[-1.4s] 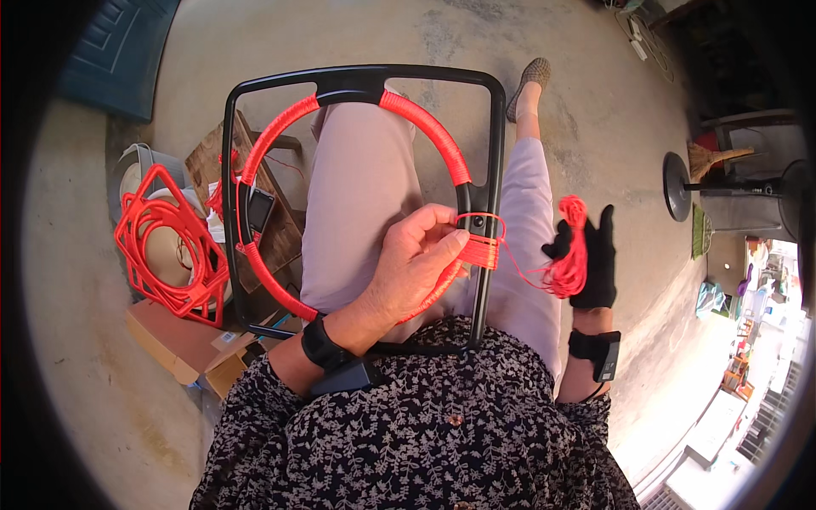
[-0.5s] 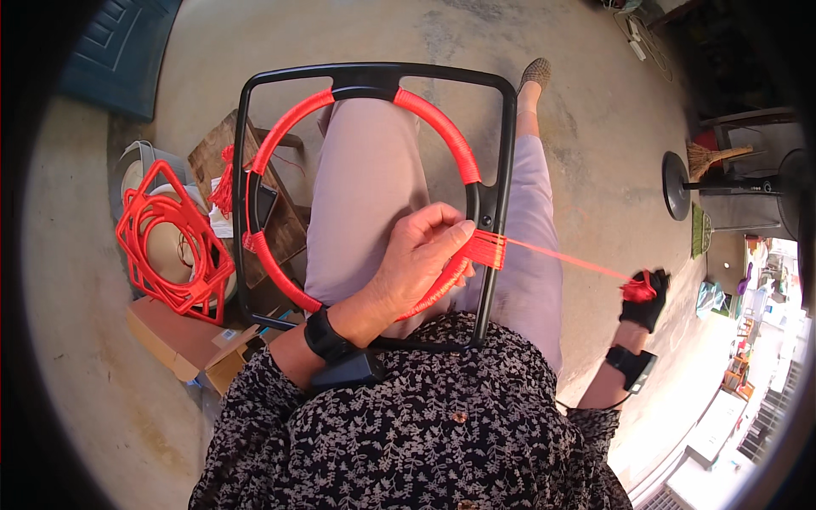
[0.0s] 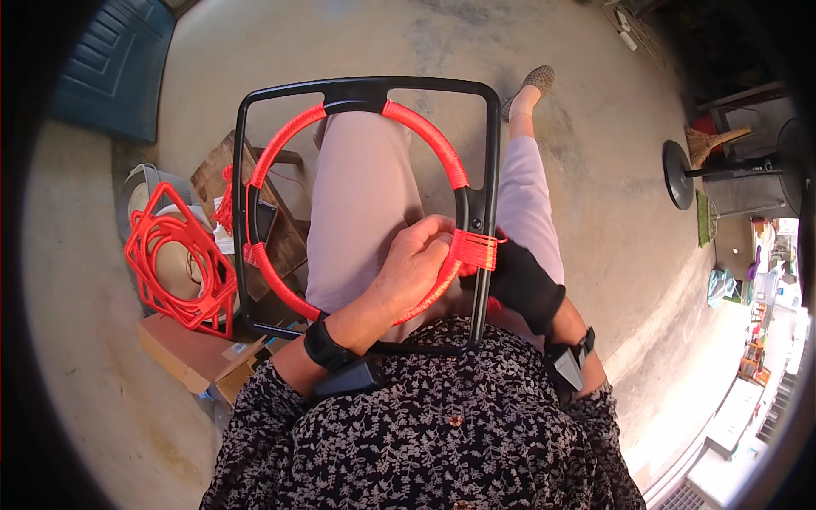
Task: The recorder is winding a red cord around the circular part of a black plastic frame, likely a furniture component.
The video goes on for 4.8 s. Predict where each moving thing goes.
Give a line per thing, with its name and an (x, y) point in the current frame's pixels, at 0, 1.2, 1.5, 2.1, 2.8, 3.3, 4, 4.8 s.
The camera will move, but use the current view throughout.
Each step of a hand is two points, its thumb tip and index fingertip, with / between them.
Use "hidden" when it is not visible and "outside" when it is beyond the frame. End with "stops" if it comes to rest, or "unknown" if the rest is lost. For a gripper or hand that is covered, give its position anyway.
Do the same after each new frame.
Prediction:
black frame with red-wrapped ring: (360, 214) (410, 203) (419, 219) (399, 215) (364, 216) (369, 211) (369, 214) (359, 213)
bundle of red cord: (472, 265) (494, 236) (497, 214) (608, 238) (523, 270) (547, 266) (550, 202) (617, 219)
left hand: (451, 237)/(466, 235) (504, 270)/(506, 231) (506, 250)/(511, 242) (495, 237)/(489, 234) (458, 222)/(470, 231) (467, 234)/(468, 242) (441, 202)/(457, 192) (458, 221)/(460, 205)
right hand: (470, 280)/(467, 233) (576, 231)/(595, 181) (568, 226)/(638, 168) (610, 253)/(608, 244) (519, 248)/(500, 245) (571, 226)/(557, 241) (569, 208)/(569, 186) (627, 236)/(618, 216)

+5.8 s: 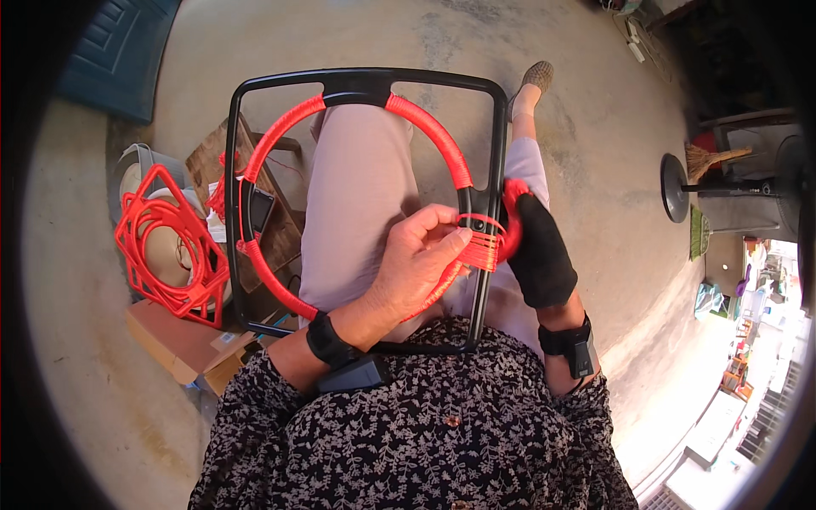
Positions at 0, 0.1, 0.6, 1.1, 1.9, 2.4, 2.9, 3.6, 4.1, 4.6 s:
bundle of red cord: (513, 219) (514, 261) (523, 270) (568, 279) (445, 207) (567, 257) (539, 254) (520, 247) (510, 270) (598, 275)
left hand: (466, 232)/(472, 224) (466, 230)/(469, 223) (467, 230)/(467, 230) (448, 209)/(457, 222) (441, 220)/(443, 191) (466, 225)/(464, 221) (462, 218)/(468, 227) (459, 224)/(462, 234) (459, 246)/(458, 261) (457, 226)/(461, 245)
right hand: (521, 195)/(503, 192) (507, 225)/(493, 221) (522, 239)/(514, 254) (556, 272)/(552, 264) (513, 218)/(519, 176) (576, 245)/(569, 237) (542, 236)/(529, 222) (500, 231)/(494, 234) (488, 258)/(484, 256) (631, 254)/(617, 240)

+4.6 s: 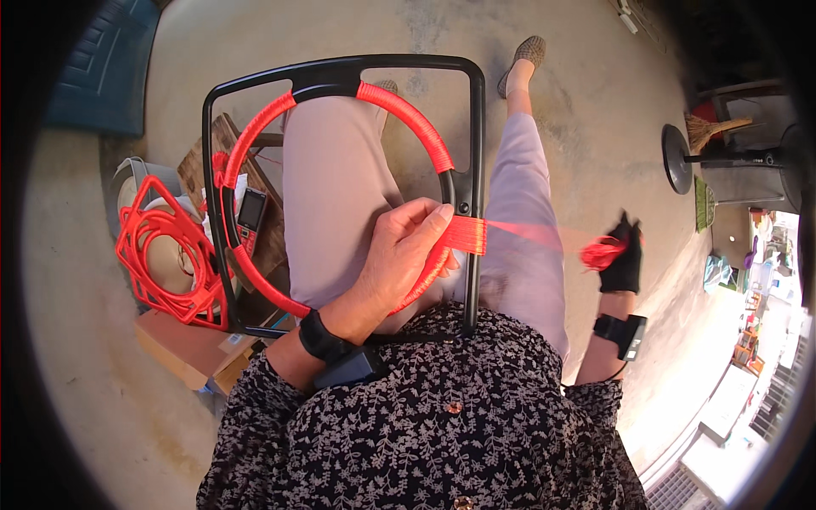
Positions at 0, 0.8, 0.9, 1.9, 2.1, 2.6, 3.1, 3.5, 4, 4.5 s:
bundle of red cord: (603, 251) (439, 139) (403, 164) (545, 232) (522, 238) (601, 252) (484, 278) (418, 197) (532, 189) (580, 253)
left hand: (448, 208)/(454, 228) (427, 197)/(442, 188) (440, 210)/(455, 201) (445, 210)/(451, 199) (444, 208)/(450, 199) (448, 202)/(450, 207) (436, 204)/(447, 204) (416, 197)/(421, 180) (435, 202)/(423, 170) (445, 203)/(441, 192)
right hand: (635, 228)/(621, 214) (487, 211)/(485, 183) (464, 224)/(456, 190) (554, 208)/(534, 198) (514, 209)/(506, 226) (594, 228)/(587, 234) (449, 256)/(445, 223) (517, 171)/(514, 133) (555, 215)/(556, 171) (588, 224)/(580, 214)

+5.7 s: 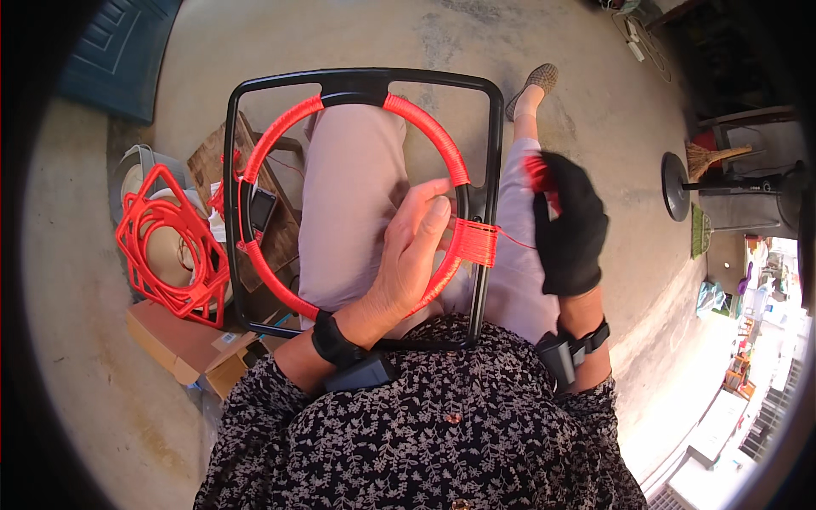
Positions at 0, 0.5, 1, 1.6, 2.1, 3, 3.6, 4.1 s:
bundle of red cord: (542, 178) (442, 162) (433, 172) (587, 264) (517, 268) (546, 287) (432, 181) (539, 234)
left hand: (443, 200)/(455, 191) (445, 224)/(459, 214) (447, 212)/(456, 205) (455, 217)/(462, 206) (463, 222)/(461, 214) (450, 213)/(458, 212) (432, 209)/(443, 199) (447, 214)/(442, 195)
right hand: (540, 197)/(539, 169) (530, 200)/(519, 197) (500, 216)/(490, 203) (626, 217)/(591, 201) (500, 240)/(502, 247) (538, 273)/(528, 261) (469, 191)/(475, 159) (556, 227)/(555, 212)

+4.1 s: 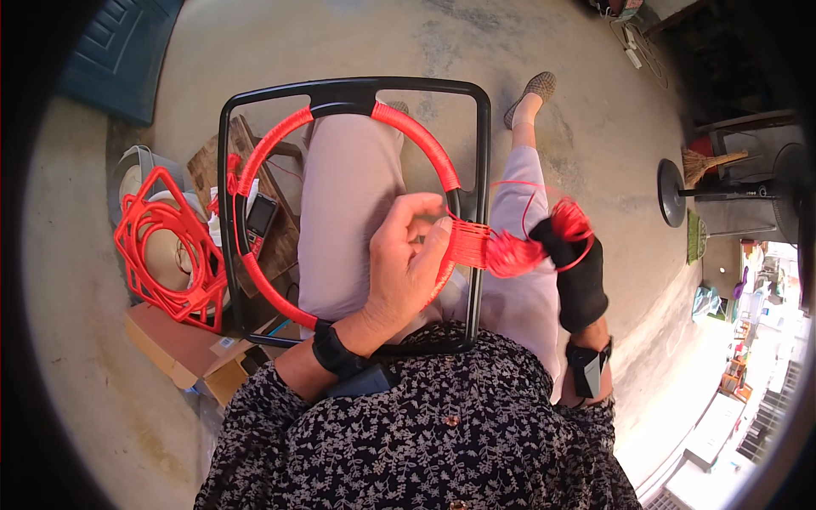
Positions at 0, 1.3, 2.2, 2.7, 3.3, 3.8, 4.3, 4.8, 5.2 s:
bundle of red cord: (535, 242) (528, 252) (413, 189) (665, 239) (512, 253) (533, 284) (518, 311) (437, 197) (485, 216)
left hand: (445, 223)/(441, 204) (457, 221)/(461, 227) (447, 218)/(458, 211) (453, 220)/(448, 197) (457, 222)/(461, 211) (462, 225)/(462, 222) (451, 227)/(461, 226) (433, 215)/(443, 210) (438, 219)/(434, 197)
right hand: (552, 236)/(551, 220) (550, 209)/(534, 221) (476, 238)/(466, 216) (677, 264)/(669, 240) (546, 198)/(512, 205) (551, 243)/(545, 254) (514, 284)/(500, 275) (544, 179)/(511, 161) (507, 223)/(498, 205)

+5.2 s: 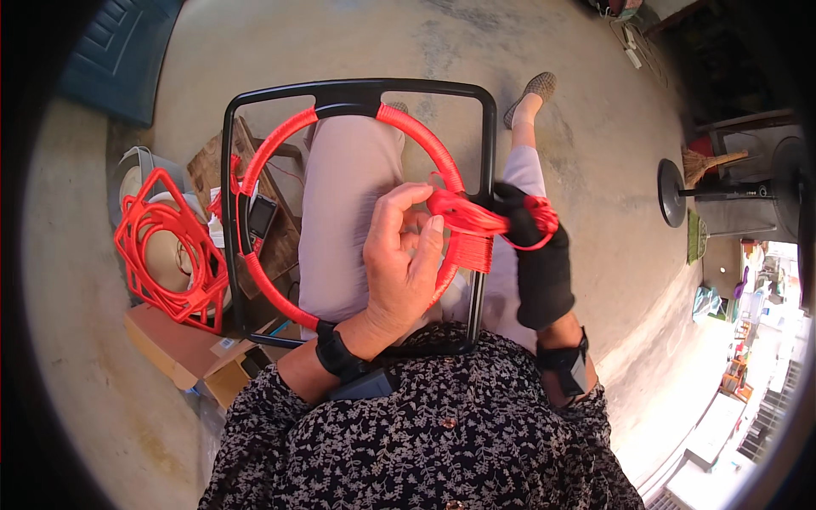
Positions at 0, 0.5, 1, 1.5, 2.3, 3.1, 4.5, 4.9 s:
black frame with red-wrapped ring: (354, 217) (357, 216) (354, 215) (360, 217) (368, 215) (388, 206) (387, 209) (396, 205)
bundle of red cord: (485, 217) (592, 240) (525, 264) (512, 252) (518, 266) (525, 279) stops
left hand: (437, 220)/(433, 198) (457, 217)/(466, 231) (476, 238)/(484, 234) (472, 239)/(479, 240) (479, 236)/(470, 218) (254, 250)/(243, 235) (208, 227)/(204, 219) (452, 261)/(452, 212)
right hand: (507, 224)/(498, 206) (608, 222)/(599, 217) (552, 220)/(524, 212) (498, 229)/(496, 243) (507, 236)/(501, 247) (525, 237)/(520, 253) (523, 244)/(522, 259) (525, 246)/(523, 260)

